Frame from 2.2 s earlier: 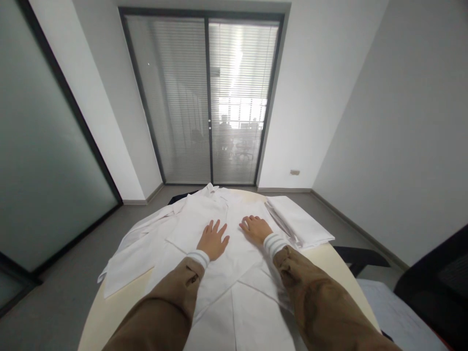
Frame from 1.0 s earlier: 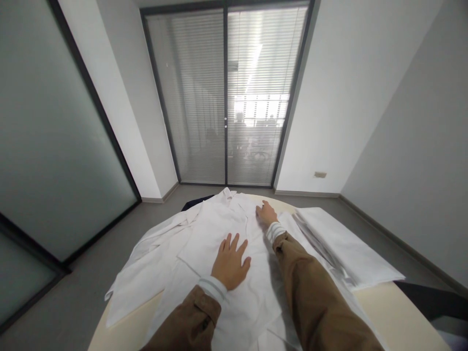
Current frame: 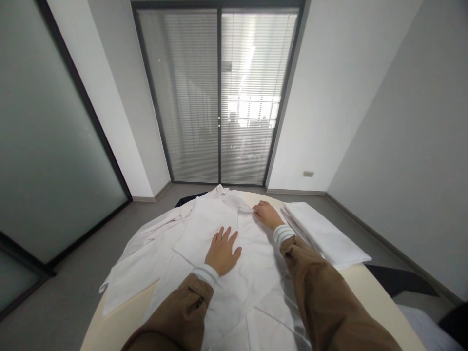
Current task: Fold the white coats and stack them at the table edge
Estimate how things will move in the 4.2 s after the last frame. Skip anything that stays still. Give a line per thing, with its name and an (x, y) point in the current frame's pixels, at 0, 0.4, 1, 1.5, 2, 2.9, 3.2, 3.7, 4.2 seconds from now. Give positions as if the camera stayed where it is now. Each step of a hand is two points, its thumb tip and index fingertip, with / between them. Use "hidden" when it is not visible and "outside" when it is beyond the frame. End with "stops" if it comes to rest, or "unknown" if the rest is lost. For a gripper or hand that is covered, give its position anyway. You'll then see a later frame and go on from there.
white coat: (246, 269) (246, 270) (241, 271) (245, 272) (246, 272) (244, 286) (238, 293) (246, 303) (253, 305)
left hand: (239, 249)/(237, 233) (239, 249)/(237, 234) (238, 249)/(237, 234) (236, 246)/(234, 234) (233, 246)/(234, 238) (194, 234)/(186, 221) (187, 244)/(177, 243) (210, 247)/(207, 238) (231, 263)/(227, 250)
right hand: (255, 213)/(252, 212) (237, 219)/(236, 204) (223, 212)/(225, 211) (227, 223)/(224, 214) (238, 226)/(239, 216) (248, 238)/(250, 225) (234, 252)/(237, 234) (234, 257)/(235, 239) (238, 259)/(227, 237)

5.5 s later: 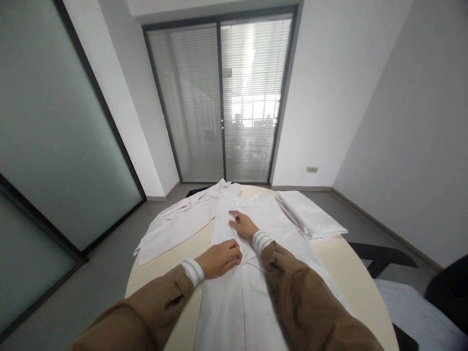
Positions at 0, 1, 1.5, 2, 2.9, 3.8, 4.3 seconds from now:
white coat: (249, 263) (255, 261) (257, 266) (257, 263) (259, 268) (253, 265) (243, 266)
left hand: (239, 262)/(241, 264) (228, 267)/(235, 256) (232, 295)/(240, 257) (229, 303)/(241, 259) (240, 254)/(238, 234) stops
right hand: (231, 223)/(230, 213) (225, 297)/(236, 301) outside/(247, 347) (224, 308)/(239, 297) (297, 244)/(303, 249) (275, 234)/(276, 235) (248, 245)/(249, 244)

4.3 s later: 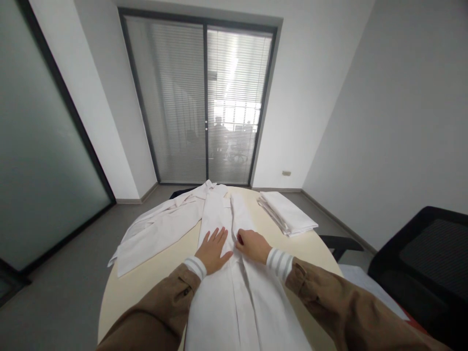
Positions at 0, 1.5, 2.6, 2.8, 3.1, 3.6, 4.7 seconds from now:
white coat: (235, 263) (236, 267) (238, 266) (241, 266) (244, 267) (243, 265) (240, 252)
left hand: (232, 252)/(229, 233) (226, 250)/(237, 240) (238, 258)/(243, 243) (244, 252)/(245, 238) (245, 251)/(244, 232) (246, 257)/(246, 238) (245, 239)/(238, 223)
right hand: (239, 242)/(240, 242) (246, 275)/(237, 275) (246, 253)/(240, 237) (248, 251)/(243, 234) (246, 262)/(242, 240) (247, 235)/(243, 223) (241, 208)/(240, 202)

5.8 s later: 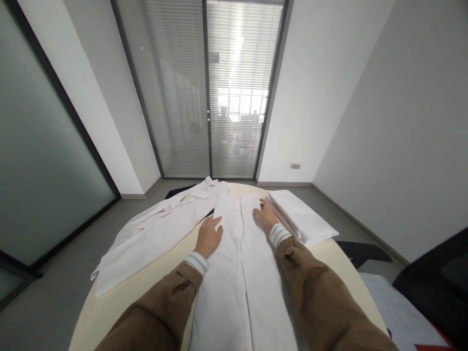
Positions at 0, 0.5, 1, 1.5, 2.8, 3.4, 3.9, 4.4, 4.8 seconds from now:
white coat: (241, 265) (241, 264) (246, 278) (252, 308) (254, 284) (252, 279) (254, 281) (255, 290) (256, 293)
left hand: (220, 226)/(221, 217) (216, 217)/(220, 212) (225, 218)/(214, 199) (223, 216)/(221, 214) (223, 254)/(228, 231) (224, 261)/(214, 248) (225, 273)/(223, 274) (232, 303)/(235, 295) (232, 334)/(238, 296)

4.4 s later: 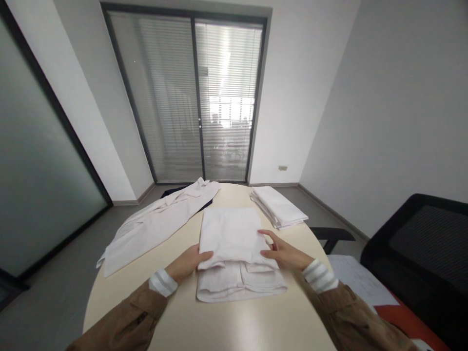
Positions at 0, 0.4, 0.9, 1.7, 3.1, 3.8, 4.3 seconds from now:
white coat: (235, 252) (236, 252) (238, 252) (235, 240) (233, 247) (232, 259) (233, 262)
left hand: (217, 255)/(221, 256) (218, 275)/(223, 257) (204, 285)/(227, 267) (213, 264)/(223, 261) (233, 261)/(235, 239) (224, 229)/(226, 227) (217, 226)/(221, 217)
right hand: (262, 253)/(258, 236) (267, 270)/(255, 260) (266, 276)/(255, 240) (254, 255)/(248, 244) (241, 246)/(236, 243) (225, 237)/(220, 223) (240, 218)/(235, 215)

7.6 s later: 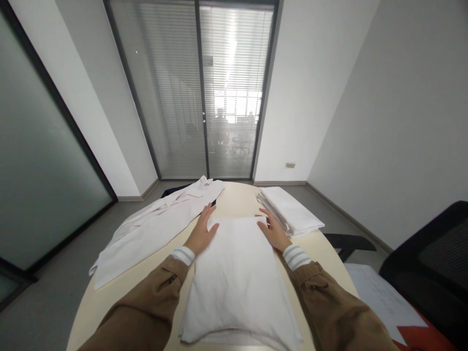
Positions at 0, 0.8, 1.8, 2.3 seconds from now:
left hand: (219, 225)/(217, 209) (257, 320)/(269, 282) (236, 249)/(235, 230) (214, 230)/(207, 219)

